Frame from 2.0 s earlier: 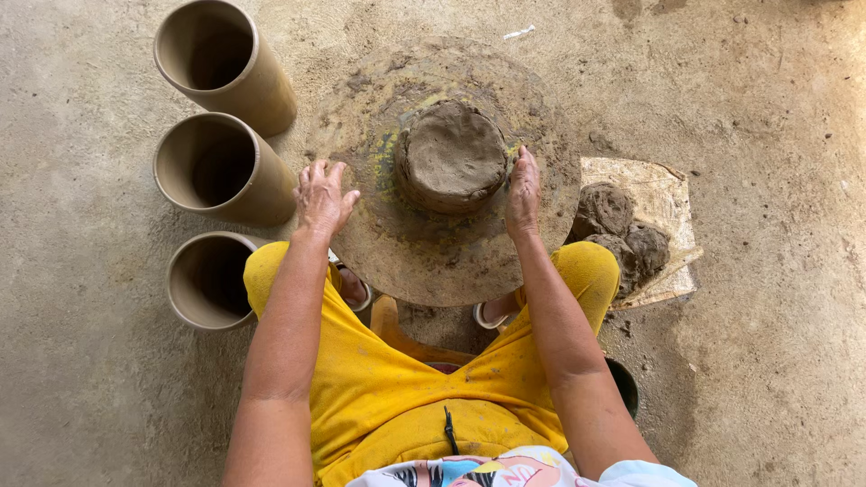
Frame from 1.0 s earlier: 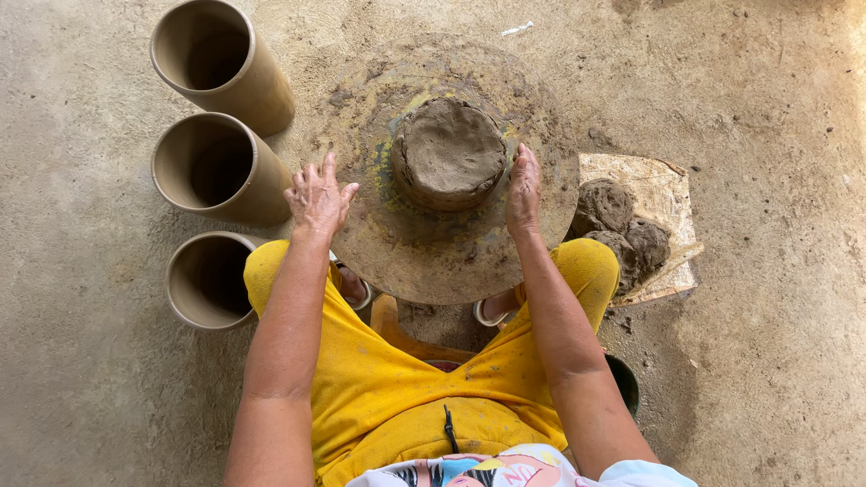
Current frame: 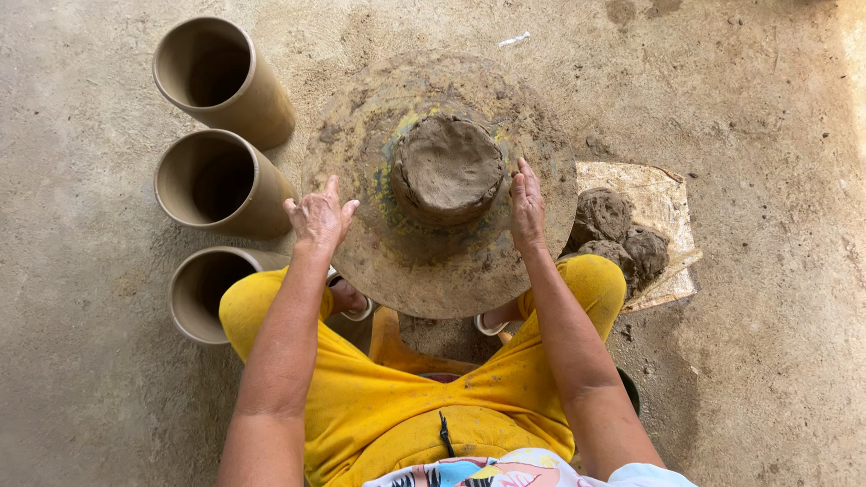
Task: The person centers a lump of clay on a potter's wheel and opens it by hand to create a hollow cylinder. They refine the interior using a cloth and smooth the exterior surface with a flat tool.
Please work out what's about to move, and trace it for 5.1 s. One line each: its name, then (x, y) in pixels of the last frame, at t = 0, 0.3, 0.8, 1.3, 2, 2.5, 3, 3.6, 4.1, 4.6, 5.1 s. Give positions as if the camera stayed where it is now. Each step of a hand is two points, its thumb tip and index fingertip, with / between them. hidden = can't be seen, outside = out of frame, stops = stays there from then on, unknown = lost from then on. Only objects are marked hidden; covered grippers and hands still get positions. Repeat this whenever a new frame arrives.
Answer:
round potter's wheel: (436, 185) (435, 191) (435, 191) (435, 191) (435, 191) (439, 196) (444, 196) (446, 199) (444, 216) (445, 209) (446, 219)
large lump of clay: (448, 169) (446, 174) (445, 174) (451, 182) (446, 178) (443, 188) (452, 185) (448, 182) (451, 197) stops
left hand: (357, 204)/(333, 179) (372, 161)/(368, 137) (423, 175)/(403, 144) (420, 153)/(420, 136) (413, 158)/(406, 132) (372, 180)/(346, 150) (423, 169)/(404, 139) (377, 196)/(350, 169) (379, 254)/(359, 225) (428, 304)/(412, 279) (484, 356)/(491, 321)
right hand: (520, 176)/(521, 157) (514, 165)/(512, 148) (488, 162)/(499, 142) (495, 177)/(506, 154) (508, 173)/(519, 142) (519, 206)/(523, 181) (494, 178)/(503, 157) (476, 146)/(506, 118) (529, 157)/(534, 142) (524, 172)/(524, 155) (507, 178)/(513, 161)

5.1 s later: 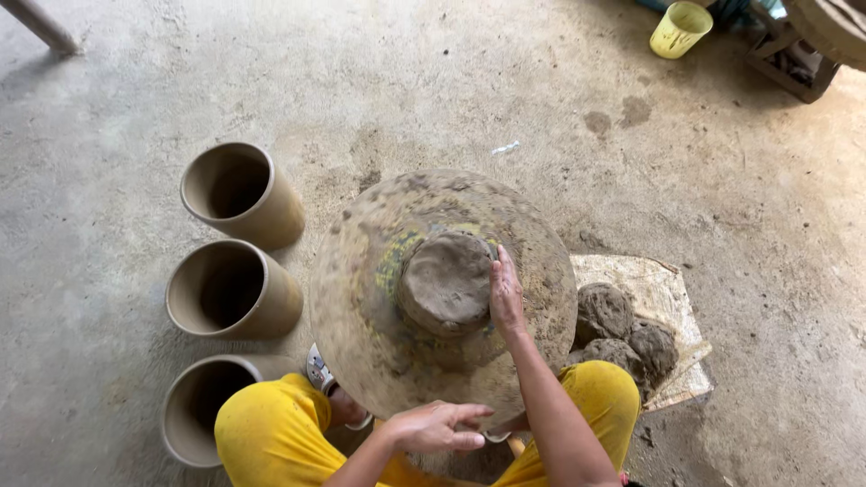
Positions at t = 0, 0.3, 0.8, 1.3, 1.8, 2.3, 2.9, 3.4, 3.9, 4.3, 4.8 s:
round potter's wheel: (442, 300) (444, 302) (438, 283) (437, 282) (438, 280) (429, 277) (429, 260) (433, 256) stops
large lump of clay: (448, 281) (452, 276) (442, 268) (441, 268) (441, 266) (435, 265) (434, 250) (437, 248) (433, 246) stops
left hand: (483, 443)/(489, 404) (400, 351)/(390, 324) (437, 397)/(416, 353) (479, 439)/(478, 397) (466, 417)/(464, 391) (313, 310)/(303, 305) (323, 311)/(313, 319) (335, 310)/(311, 325) (318, 301)/(291, 317) (365, 340)/(341, 353) (350, 335)/(340, 338)
right hand: (497, 260)/(503, 243) (503, 264)/(510, 248) (491, 255)/(498, 240) (457, 262)/(498, 228) (450, 263)/(494, 226) (488, 241)/(486, 237) (484, 275)/(482, 261) (479, 284)/(480, 265) (474, 287)/(478, 267) stops

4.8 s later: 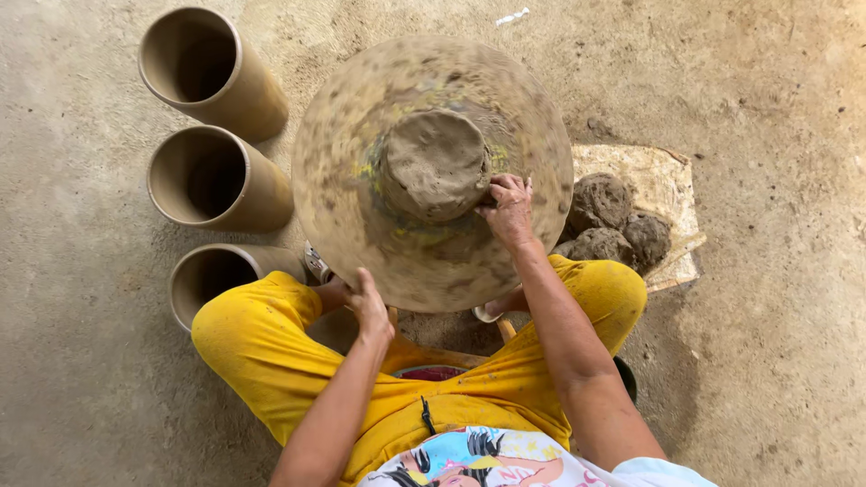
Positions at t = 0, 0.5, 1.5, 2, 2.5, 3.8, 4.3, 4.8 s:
left hand: (350, 264)/(341, 265) (356, 265)/(340, 273) (311, 224)/(306, 237) (483, 339)/(486, 336) (478, 338)/(475, 332) (468, 343)/(470, 337) stops
right hand: (478, 213)/(486, 195) (478, 213)/(487, 194) (483, 211)/(487, 194) (478, 211)/(483, 195) (476, 215)/(487, 201) outside (731, 313)/(777, 311) (678, 283)/(697, 283)

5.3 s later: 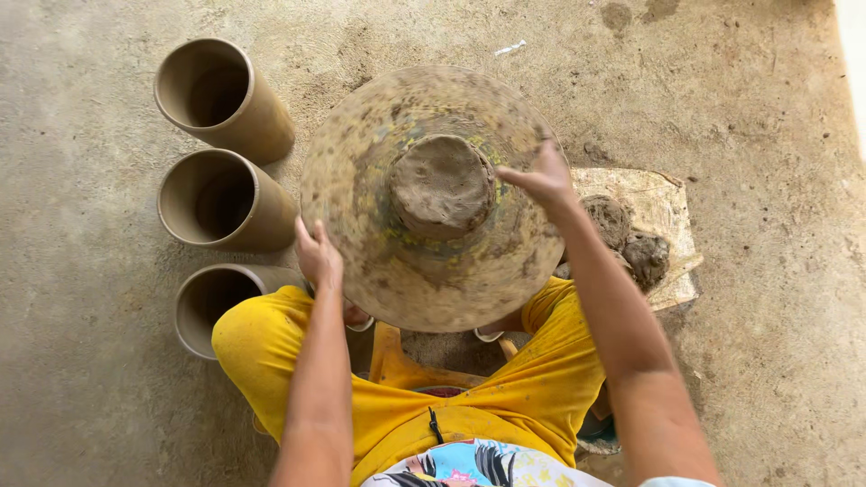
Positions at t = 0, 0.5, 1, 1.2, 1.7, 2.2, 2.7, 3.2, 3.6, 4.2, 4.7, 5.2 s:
large lump of clay: (441, 185) (430, 172) (427, 169) (427, 175) (425, 178) (429, 177) (435, 182) (433, 177) (431, 174) (425, 171) (431, 171) (430, 177)
left hand: (322, 220)/(298, 213) (309, 214)/(301, 220) (323, 247)/(324, 255) (341, 273)/(336, 276) (325, 231)/(290, 236) (344, 269)/(341, 271) (342, 257)/(326, 269) (364, 269)/(341, 279) (361, 269)/(341, 278) (344, 262)/(333, 268) (400, 292)/(382, 295) (357, 278)/(351, 278)
right hand: (493, 175)/(543, 124) (435, 176)/(469, 136) (435, 176)/(457, 116) (442, 170)/(446, 123) (443, 176)/(454, 99) (448, 149)/(445, 123) (449, 174)/(456, 109) (452, 164)/(428, 100) (449, 166)/(453, 121) (428, 174)/(453, 98) (449, 150)/(438, 122) (453, 165)/(447, 120)

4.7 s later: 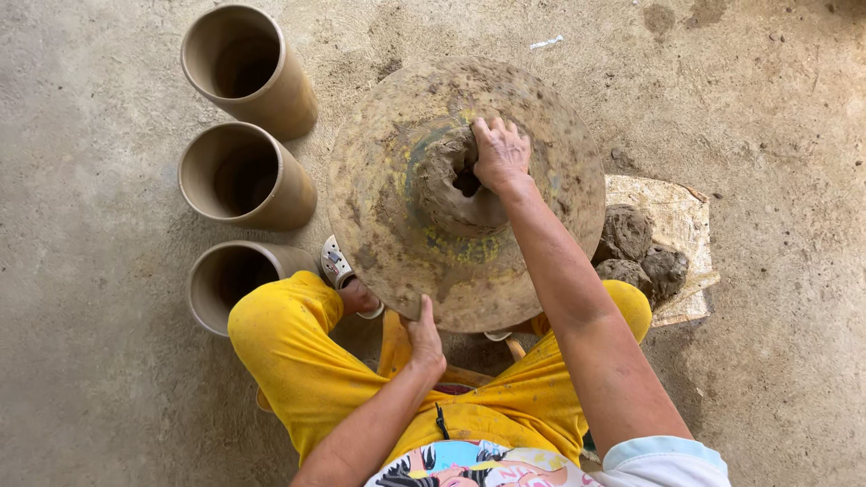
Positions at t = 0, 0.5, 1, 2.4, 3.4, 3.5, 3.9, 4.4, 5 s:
left hand: (417, 297)/(397, 297) (376, 279)/(368, 277) (369, 269)/(348, 282) (442, 312)/(450, 323) (417, 312)/(374, 315) (417, 304)/(373, 316) (484, 338)/(465, 332) (462, 328)/(425, 333) (462, 324)/(416, 331)
right hand: (483, 158)/(475, 129) (485, 173)/(484, 127) (468, 179)/(480, 95) (469, 160)/(453, 135) (499, 171)/(445, 112) (470, 185)/(469, 101) (479, 152)/(464, 127) (486, 169)/(472, 124) (485, 174)/(458, 120)

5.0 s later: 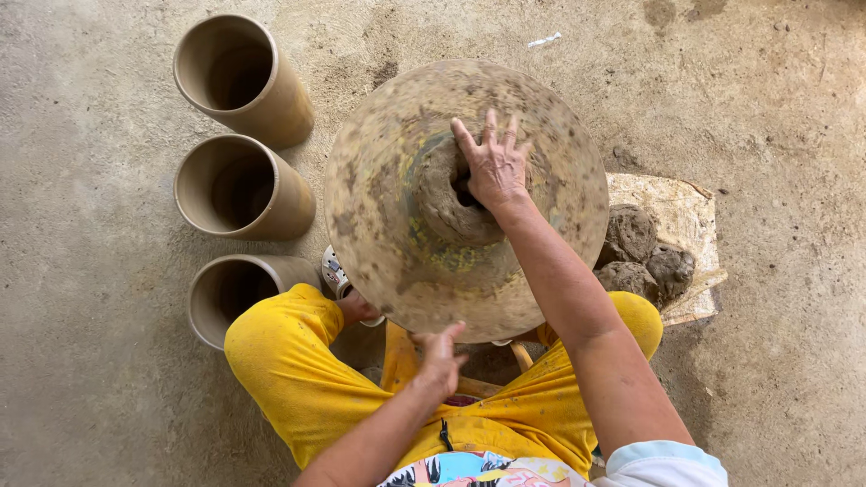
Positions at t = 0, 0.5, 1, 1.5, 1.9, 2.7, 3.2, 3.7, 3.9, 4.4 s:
left hand: (462, 324)/(416, 331) (432, 319)/(389, 323) (439, 325)/(411, 319) (445, 324)/(431, 319) (456, 289)/(457, 293) (478, 364)/(478, 360) (481, 364)/(479, 356) (355, 185)/(320, 161) (350, 192)/(297, 195) (490, 356)/(487, 346)
right hand: (482, 173)/(455, 119) (494, 169)/(444, 118) (495, 178)/(443, 131) (509, 174)/(455, 116) (516, 170)/(458, 117) (505, 159)/(472, 97) (505, 175)/(465, 110) (528, 186)/(520, 177) (517, 209)/(513, 193) (508, 228)/(513, 207)

